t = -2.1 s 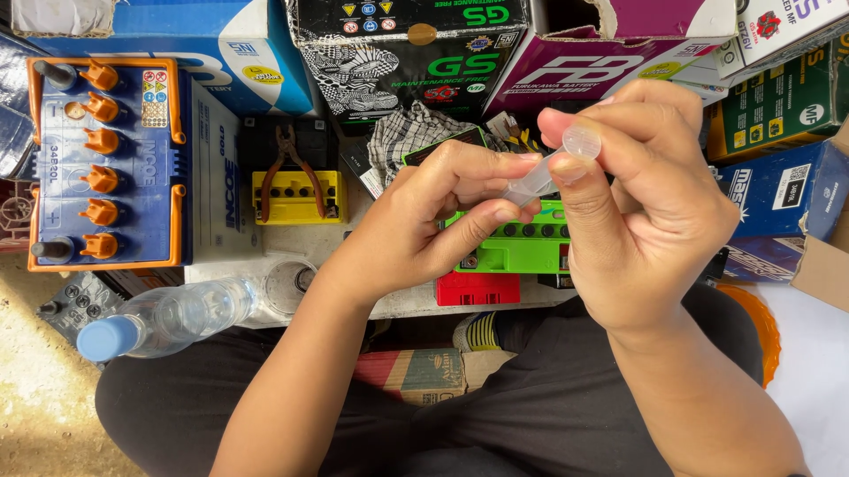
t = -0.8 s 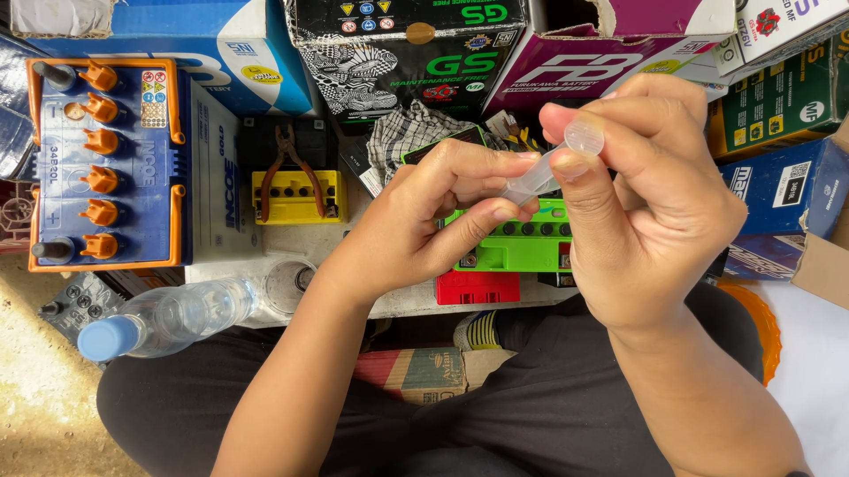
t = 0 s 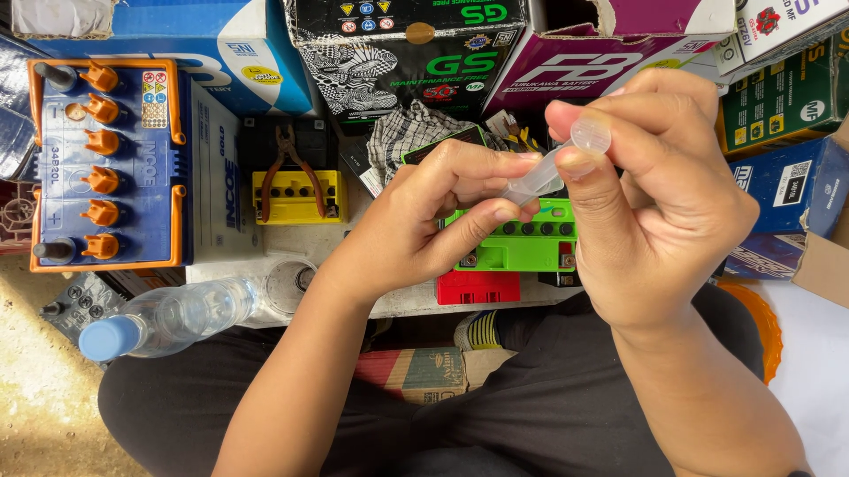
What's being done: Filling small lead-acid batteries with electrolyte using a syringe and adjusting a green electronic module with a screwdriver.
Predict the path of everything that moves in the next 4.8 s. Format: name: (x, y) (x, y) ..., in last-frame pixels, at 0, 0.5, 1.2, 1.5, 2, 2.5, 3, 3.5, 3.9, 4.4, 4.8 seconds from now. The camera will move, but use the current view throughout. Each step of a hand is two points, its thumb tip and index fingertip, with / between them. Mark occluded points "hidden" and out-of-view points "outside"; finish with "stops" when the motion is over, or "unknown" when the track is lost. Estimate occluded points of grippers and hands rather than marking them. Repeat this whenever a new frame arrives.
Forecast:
clear plastic syringe with needle: (535, 182) (535, 181) (534, 183) (534, 185) (536, 185) (535, 187) (549, 190) (583, 199) (682, 376) outside outside
left hand: (506, 216)/(513, 166) (506, 216)/(510, 168) (507, 217)/(511, 169) (506, 217)/(511, 169) (507, 217)/(514, 168) (505, 219)/(513, 172) (522, 216)/(529, 174) (549, 222)/(564, 172) (651, 356)/(721, 321) outside (779, 476)/outside
right hand: (546, 144)/(553, 116) (553, 143)/(556, 116) (552, 145)/(559, 116) (552, 143)/(560, 114) (559, 142)/(567, 116) (561, 144)/(567, 117) (608, 151)/(608, 103) (747, 229)/(686, 108) outside/(746, 272) outside outside

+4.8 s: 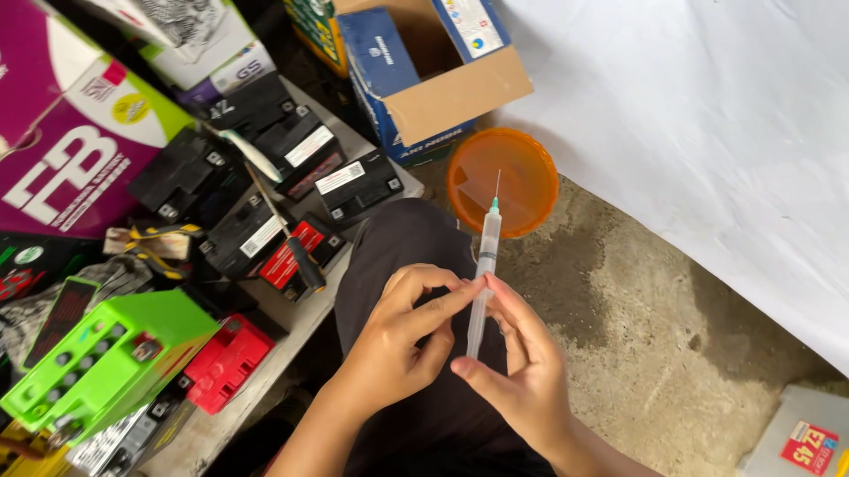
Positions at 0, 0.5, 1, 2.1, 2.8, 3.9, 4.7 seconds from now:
clear plastic syringe with needle: (484, 276) (489, 257) (487, 254) (482, 244) (485, 240) (481, 242) (480, 230)
left hand: (438, 334)/(481, 288) (457, 290)/(468, 252) (455, 289)/(464, 255) (451, 283)/(459, 257) (449, 283)/(460, 258) (448, 287)/(459, 260) (434, 301)/(446, 284)
right hand: (451, 371)/(489, 284) (468, 312)/(491, 258) (465, 304)/(485, 260) (454, 283)/(473, 250) (465, 273)/(481, 248) (453, 271)/(469, 250) (457, 272)/(474, 248)

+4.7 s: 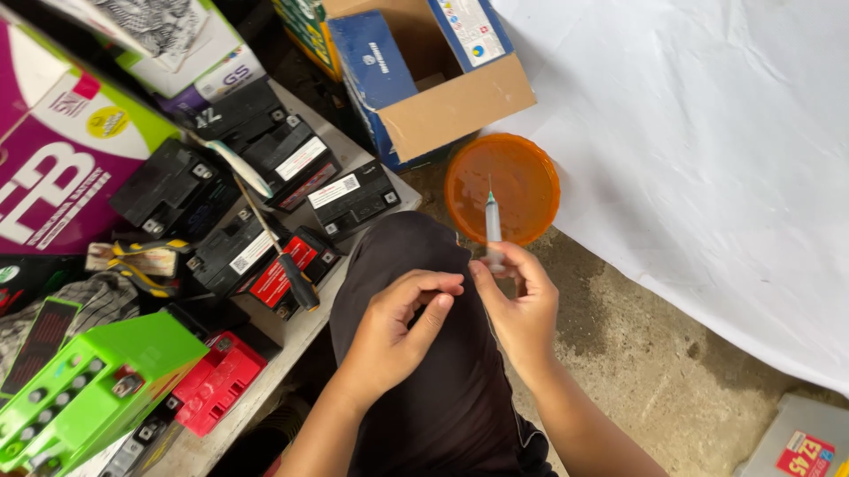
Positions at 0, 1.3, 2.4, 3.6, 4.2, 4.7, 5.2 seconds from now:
clear plastic syringe with needle: (494, 228) (189, 343) outside outside outside outside outside
left hand: (446, 302)/(459, 284) outside outside outside outside outside outside
right hand: (470, 271)/(488, 246) (238, 353)/(216, 319) outside outside outside outside outside

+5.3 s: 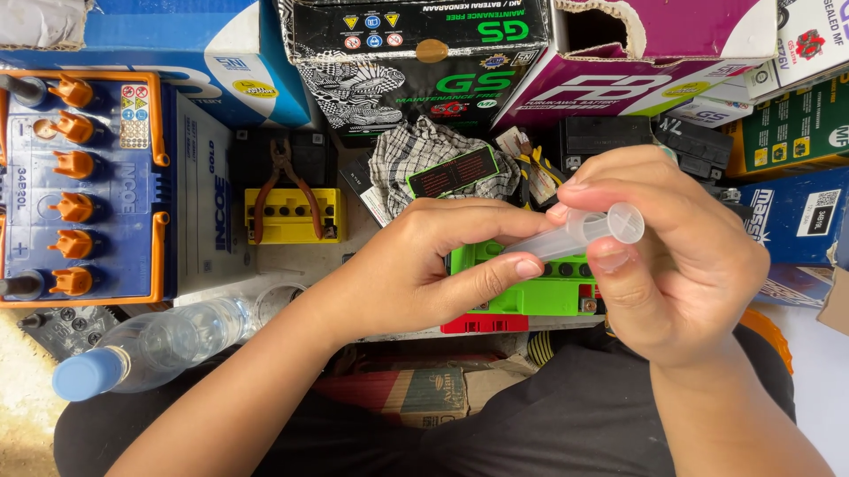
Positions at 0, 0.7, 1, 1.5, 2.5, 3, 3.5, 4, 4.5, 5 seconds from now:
clear plastic syringe with needle: (560, 240) (533, 232) (534, 229) (542, 224) (549, 226) stops
left hand: (523, 273)/(549, 238) (510, 267)/(539, 224) (509, 264)/(537, 225) (519, 261)/(549, 219) (523, 264)/(549, 225) stops
right hand: (584, 236)/(573, 198) (547, 221)/(524, 197) (550, 216)/(524, 186) (557, 198)/(538, 174) (563, 202)/(550, 174) (560, 215)/(548, 190) (558, 212)/(543, 184) (559, 209)/(544, 185) (560, 209)/(549, 183) (563, 208)/(551, 182)

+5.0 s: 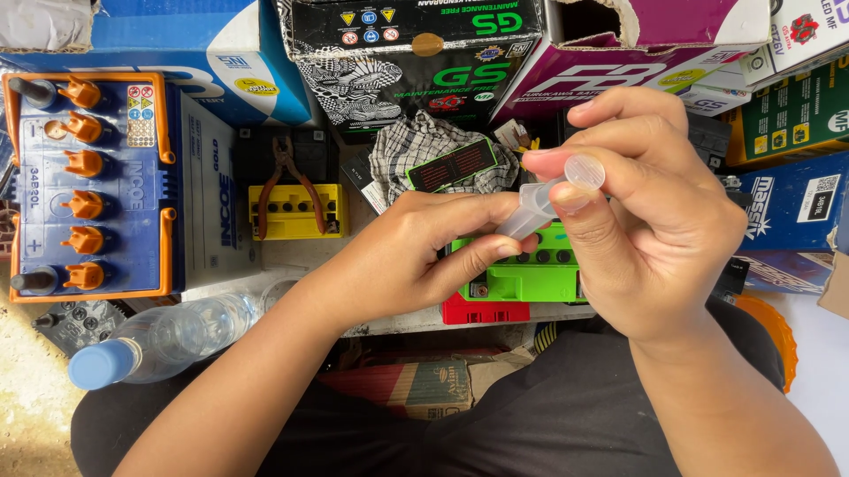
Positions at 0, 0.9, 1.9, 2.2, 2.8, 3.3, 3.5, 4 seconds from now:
left hand: (507, 251)/(535, 208) (509, 252)/(538, 214) (510, 251)/(536, 215) (508, 252)/(535, 219) (508, 251)/(533, 219) (508, 250)/(531, 222) (508, 250)/(532, 222) (507, 249)/(516, 168)
right hand: (544, 186)/(533, 163) (546, 189)/(539, 163) (549, 183)/(543, 157) (551, 180)/(540, 156) (549, 183)/(541, 153) (551, 179)/(542, 149) (550, 178)/(542, 149) (546, 166)/(547, 142)

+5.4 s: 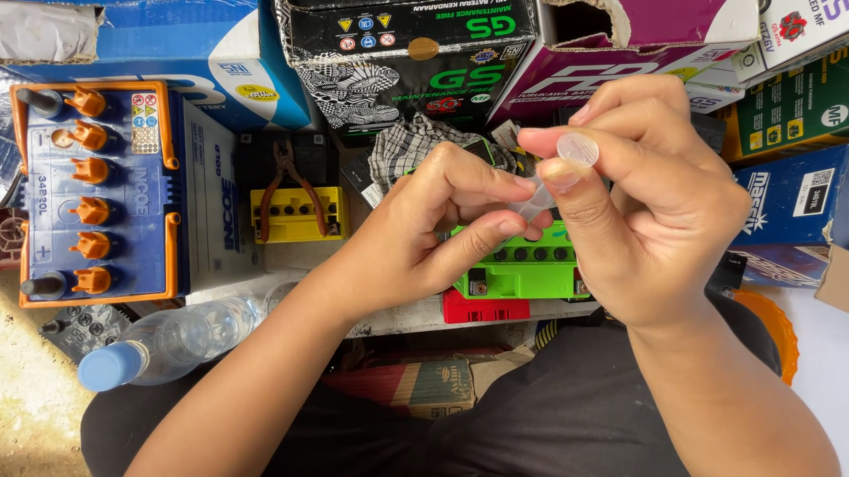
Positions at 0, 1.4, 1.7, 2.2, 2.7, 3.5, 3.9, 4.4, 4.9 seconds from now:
right hand: (534, 165)/(533, 142) (540, 160)/(539, 141) (540, 157)/(540, 135) (542, 156)/(544, 136) (545, 154)/(544, 132) (551, 151)/(551, 129) (551, 150)/(552, 126) (551, 154)/(552, 129) (545, 161)/(545, 132)

